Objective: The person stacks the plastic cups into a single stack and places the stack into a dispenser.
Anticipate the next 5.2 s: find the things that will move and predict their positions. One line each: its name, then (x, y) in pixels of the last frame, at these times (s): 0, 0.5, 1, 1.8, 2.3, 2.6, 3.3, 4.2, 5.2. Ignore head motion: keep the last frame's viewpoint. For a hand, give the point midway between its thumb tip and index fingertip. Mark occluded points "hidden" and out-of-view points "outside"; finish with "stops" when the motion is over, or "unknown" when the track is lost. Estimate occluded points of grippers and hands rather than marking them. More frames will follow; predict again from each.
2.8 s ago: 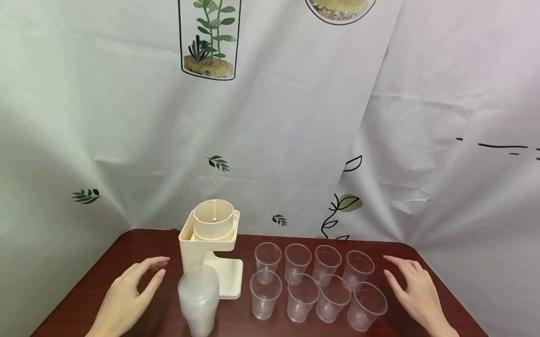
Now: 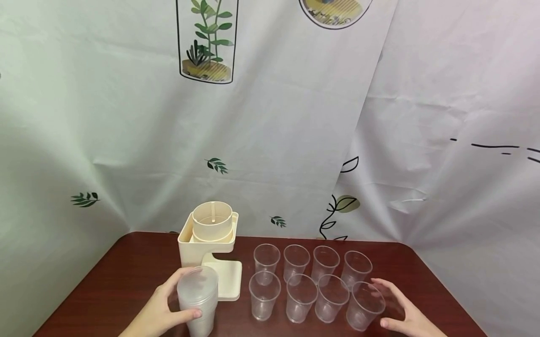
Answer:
clear plastic cup: (364, 306) (364, 306) (364, 307) (364, 305) (370, 296) (367, 293) (368, 283) (357, 272) (329, 257)
right hand: (378, 303) (372, 308) (366, 307) (363, 305) (368, 295) (366, 291) (364, 280) (352, 268) (325, 252)

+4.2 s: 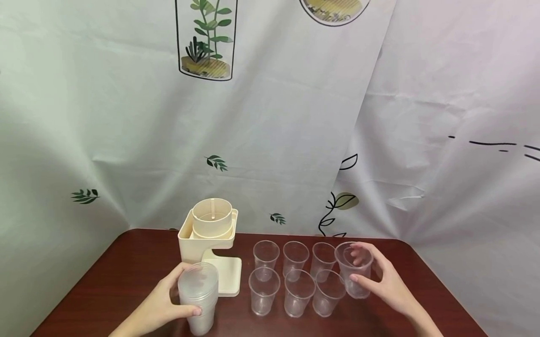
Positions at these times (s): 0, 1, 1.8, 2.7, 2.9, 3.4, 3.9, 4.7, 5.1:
clear plastic cup: (355, 268) (328, 253) (301, 254) (274, 257) (268, 257) (259, 255) (248, 253) (230, 252) (220, 255)
right hand: (350, 265) (324, 249) (296, 252) (268, 257) (262, 258) (255, 256) (243, 255) (225, 252) (215, 253)

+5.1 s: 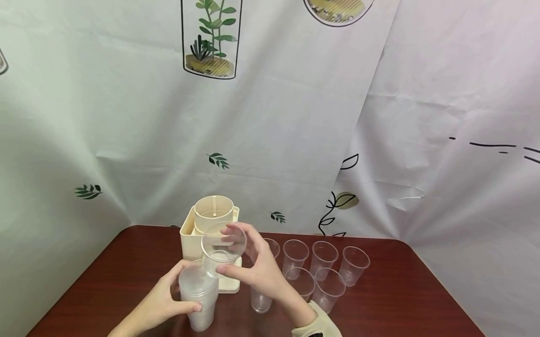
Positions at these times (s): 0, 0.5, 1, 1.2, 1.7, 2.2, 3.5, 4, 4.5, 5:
clear plastic cup: (222, 251) (212, 254) (207, 258) (205, 259) (204, 262) (201, 266) (200, 277) (199, 281) (198, 284) (198, 285)
right hand: (217, 249) (207, 253) (202, 257) (201, 259) (200, 262) (198, 263) (196, 272) stops

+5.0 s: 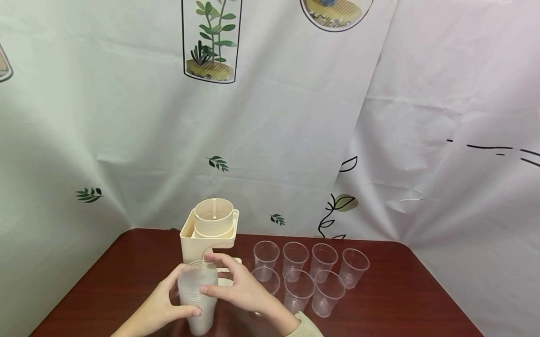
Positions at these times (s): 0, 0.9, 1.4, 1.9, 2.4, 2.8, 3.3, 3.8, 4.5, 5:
right hand: (197, 276) (197, 277) (202, 278) (221, 273) (238, 270) (249, 268) (272, 263) (297, 258) (322, 250) (330, 248)

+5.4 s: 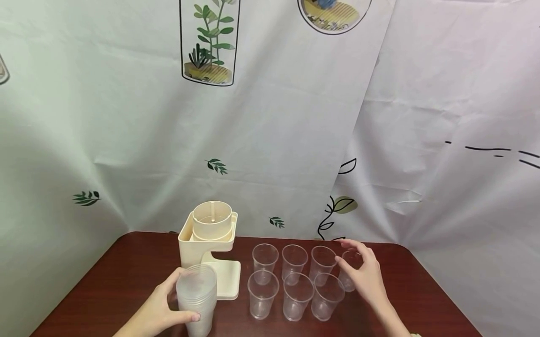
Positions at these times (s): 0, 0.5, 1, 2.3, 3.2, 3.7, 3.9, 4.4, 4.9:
right hand: (337, 252) (346, 252) (356, 250) (372, 259) (356, 266) (353, 268) (351, 269) (350, 269) (359, 260)

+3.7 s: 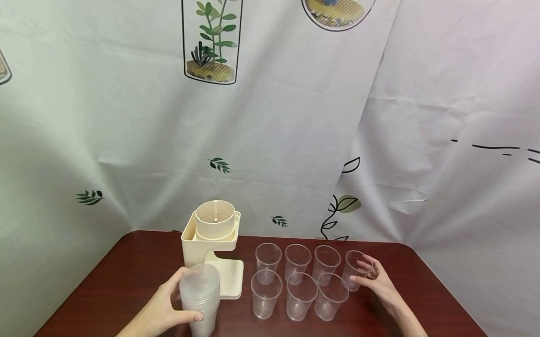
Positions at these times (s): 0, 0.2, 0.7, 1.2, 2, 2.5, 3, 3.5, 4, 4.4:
clear plastic cup: (355, 271) (356, 270) (355, 270) (363, 263) (365, 258) (362, 255) (362, 252) (351, 251) (332, 255) (319, 254)
right hand: (357, 268) (355, 268) (354, 269) (362, 259) (363, 253) (360, 248) (359, 246) (347, 246) (328, 252) (313, 256)

